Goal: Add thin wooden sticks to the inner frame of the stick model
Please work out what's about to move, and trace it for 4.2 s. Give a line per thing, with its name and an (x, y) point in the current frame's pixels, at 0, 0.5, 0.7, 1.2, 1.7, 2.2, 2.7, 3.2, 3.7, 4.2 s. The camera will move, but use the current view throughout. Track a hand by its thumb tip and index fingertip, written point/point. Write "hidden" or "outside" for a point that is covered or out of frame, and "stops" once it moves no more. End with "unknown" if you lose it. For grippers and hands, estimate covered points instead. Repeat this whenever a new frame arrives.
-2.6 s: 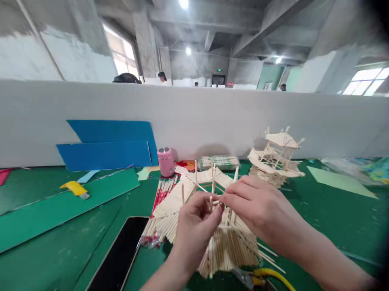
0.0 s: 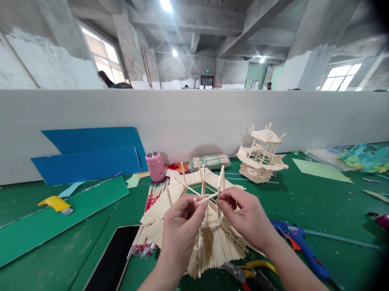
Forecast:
right hand: (222, 202)/(220, 205) (221, 203)/(220, 204) (222, 203)/(223, 199) (216, 203)/(206, 196) (215, 200)/(205, 197) (216, 201)/(205, 197) (217, 203)/(208, 190) (221, 208)/(218, 205) stops

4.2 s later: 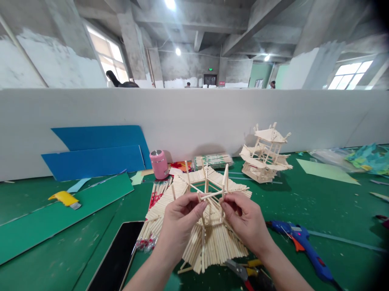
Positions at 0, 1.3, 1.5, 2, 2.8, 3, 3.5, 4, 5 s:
right hand: (224, 205)/(220, 205) (224, 206)/(220, 205) (224, 206)/(220, 205) (224, 205)/(220, 205) (228, 203)/(229, 196) (229, 198)/(228, 187) (231, 198)/(230, 188) (233, 188)/(230, 182) (229, 184)/(224, 185)

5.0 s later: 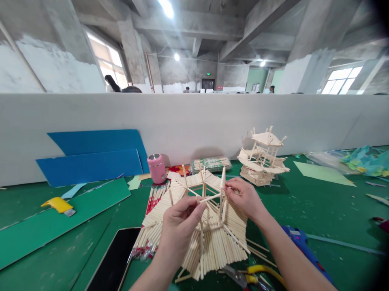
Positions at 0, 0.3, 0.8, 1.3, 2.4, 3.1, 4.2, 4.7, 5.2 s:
right hand: (227, 188)/(222, 189) (226, 189)/(222, 189) (226, 189)/(222, 190) (226, 189)/(222, 189) (232, 188)/(230, 180) (220, 200)/(217, 200) (214, 202)/(208, 197) stops

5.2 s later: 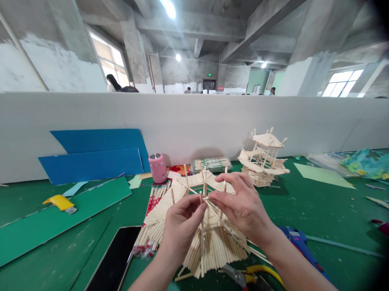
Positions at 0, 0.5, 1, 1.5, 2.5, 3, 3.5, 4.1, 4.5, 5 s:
right hand: (217, 199)/(210, 198) (217, 198)/(210, 197) (222, 203)/(220, 185) (228, 202)/(226, 199) (229, 202)/(225, 200) (228, 202)/(224, 199) (228, 203)/(225, 200) (228, 203)/(225, 200) (236, 207)/(231, 201) (236, 208)/(232, 205)

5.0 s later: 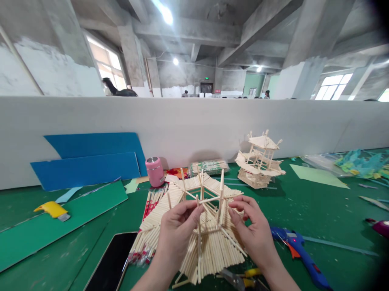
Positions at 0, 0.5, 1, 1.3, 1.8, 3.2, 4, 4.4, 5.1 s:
right hand: (233, 211)/(229, 208) (225, 191)/(220, 186) (225, 189)/(219, 189) (225, 189)/(219, 189) (225, 189)/(218, 189) (227, 194)/(224, 191) (220, 211)/(222, 219) stops

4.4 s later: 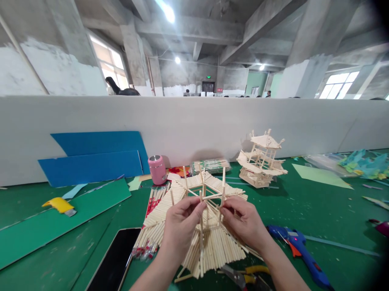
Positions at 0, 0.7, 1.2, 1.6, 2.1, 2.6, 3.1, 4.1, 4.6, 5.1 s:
right hand: (222, 210)/(223, 218) (223, 210)/(222, 217) (225, 200)/(222, 197) (221, 194)/(220, 204) (220, 194)/(221, 204) (221, 195)/(218, 200) (221, 194)/(219, 201) (234, 195)/(228, 194) outside outside

